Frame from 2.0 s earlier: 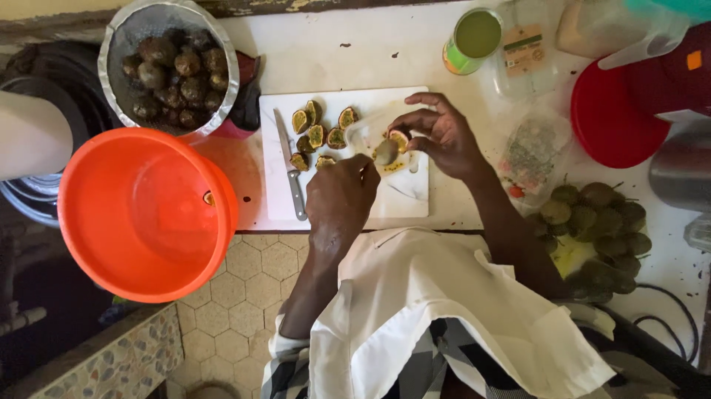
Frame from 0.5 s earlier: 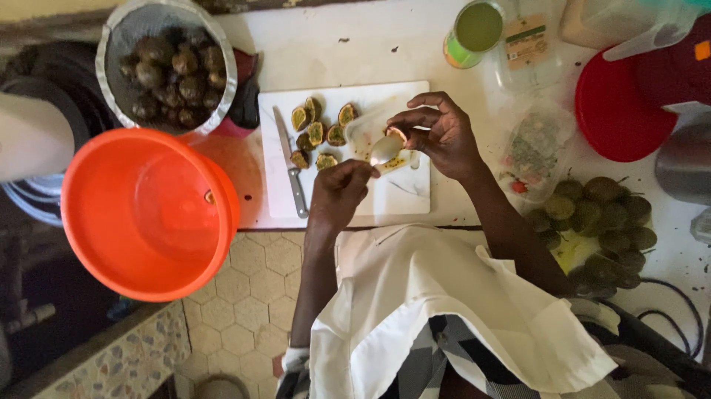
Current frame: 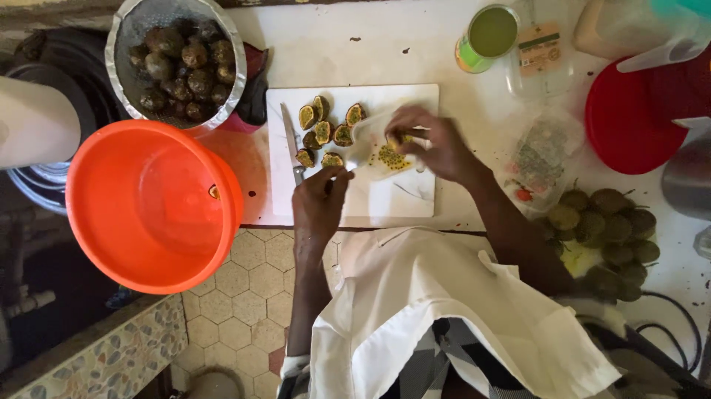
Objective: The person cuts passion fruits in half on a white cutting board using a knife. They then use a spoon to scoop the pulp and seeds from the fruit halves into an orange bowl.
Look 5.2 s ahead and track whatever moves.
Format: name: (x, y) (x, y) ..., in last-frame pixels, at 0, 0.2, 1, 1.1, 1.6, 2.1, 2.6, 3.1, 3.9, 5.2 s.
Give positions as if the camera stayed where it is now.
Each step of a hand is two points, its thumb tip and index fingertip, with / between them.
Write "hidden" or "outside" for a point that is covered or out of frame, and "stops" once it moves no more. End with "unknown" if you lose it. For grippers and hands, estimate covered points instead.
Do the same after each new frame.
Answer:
metal spoon: (354, 158) (346, 163) (367, 149) (370, 150) (361, 161) (212, 191) (202, 184) (199, 165) (220, 167) (371, 153)
dark passion fruit half: (398, 137) (389, 128) (413, 121) (410, 126) (364, 181) (219, 209) (200, 195) (214, 203) stops
passion fruit half with yellow interior: (332, 161) (332, 161) (332, 161) (332, 161) (332, 161) (332, 161) (332, 161) (332, 161) (323, 159) (399, 139)
left hand: (344, 176)/(353, 178) (335, 179)/(344, 182) (358, 166)/(361, 161) (359, 166)/(364, 162) (387, 195)/(355, 164) (250, 208)/(225, 201) (222, 190)/(210, 189) (211, 177)/(198, 170) (238, 192)/(230, 182) (359, 170)/(356, 170)
right hand: (396, 149)/(394, 128) (383, 140)/(383, 109) (427, 120)/(413, 112) (425, 124)/(415, 117) (375, 167)/(375, 141) (351, 175)/(346, 153) (352, 169)/(349, 152) (330, 179)/(333, 149) (322, 172)/(324, 141) (415, 135)/(399, 123)

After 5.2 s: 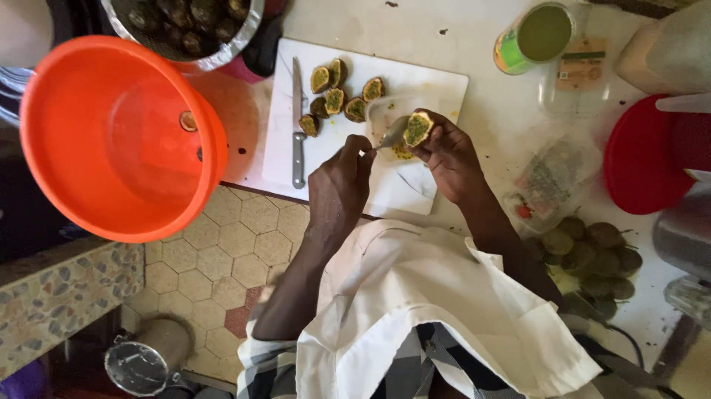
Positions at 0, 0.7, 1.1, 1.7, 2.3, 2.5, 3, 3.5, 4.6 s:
metal spoon: (388, 137) (402, 153) (406, 151) (394, 136) (403, 146) (413, 144) (395, 145) (412, 150) (408, 158)
passion fruit half with yellow interior: (418, 129) (416, 135) (418, 135) (418, 126) (424, 129) (428, 131) (423, 131) (432, 132) (420, 146)
left hand: (371, 153)/(367, 153) (393, 162)/(400, 170) (396, 168)/(399, 168) (371, 155)/(387, 141) (379, 164)/(389, 158) (392, 164)/(404, 160) (373, 169)/(380, 157) (394, 167)/(403, 158) (399, 174)/(410, 171)
right hand: (436, 128)/(421, 111) (429, 139)/(419, 115) (423, 144)/(422, 116) (436, 121)/(424, 108) (435, 134)/(427, 109) (432, 142)/(427, 112) (433, 135)/(427, 112) (440, 138)/(435, 113) (429, 148)/(423, 125)

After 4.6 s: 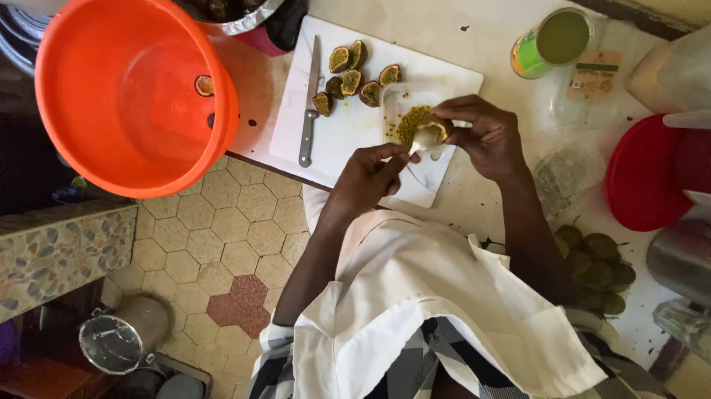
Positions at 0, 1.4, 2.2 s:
metal spoon: (420, 142) (375, 156) (343, 115)
passion fruit half with yellow interior: (433, 131) (431, 107) (352, 143)
left hand: (409, 156)/(420, 155) (359, 176)/(367, 169) (361, 157)/(337, 124)
right hand: (441, 134)/(438, 110) (439, 117)/(445, 89) (371, 139)/(367, 119)

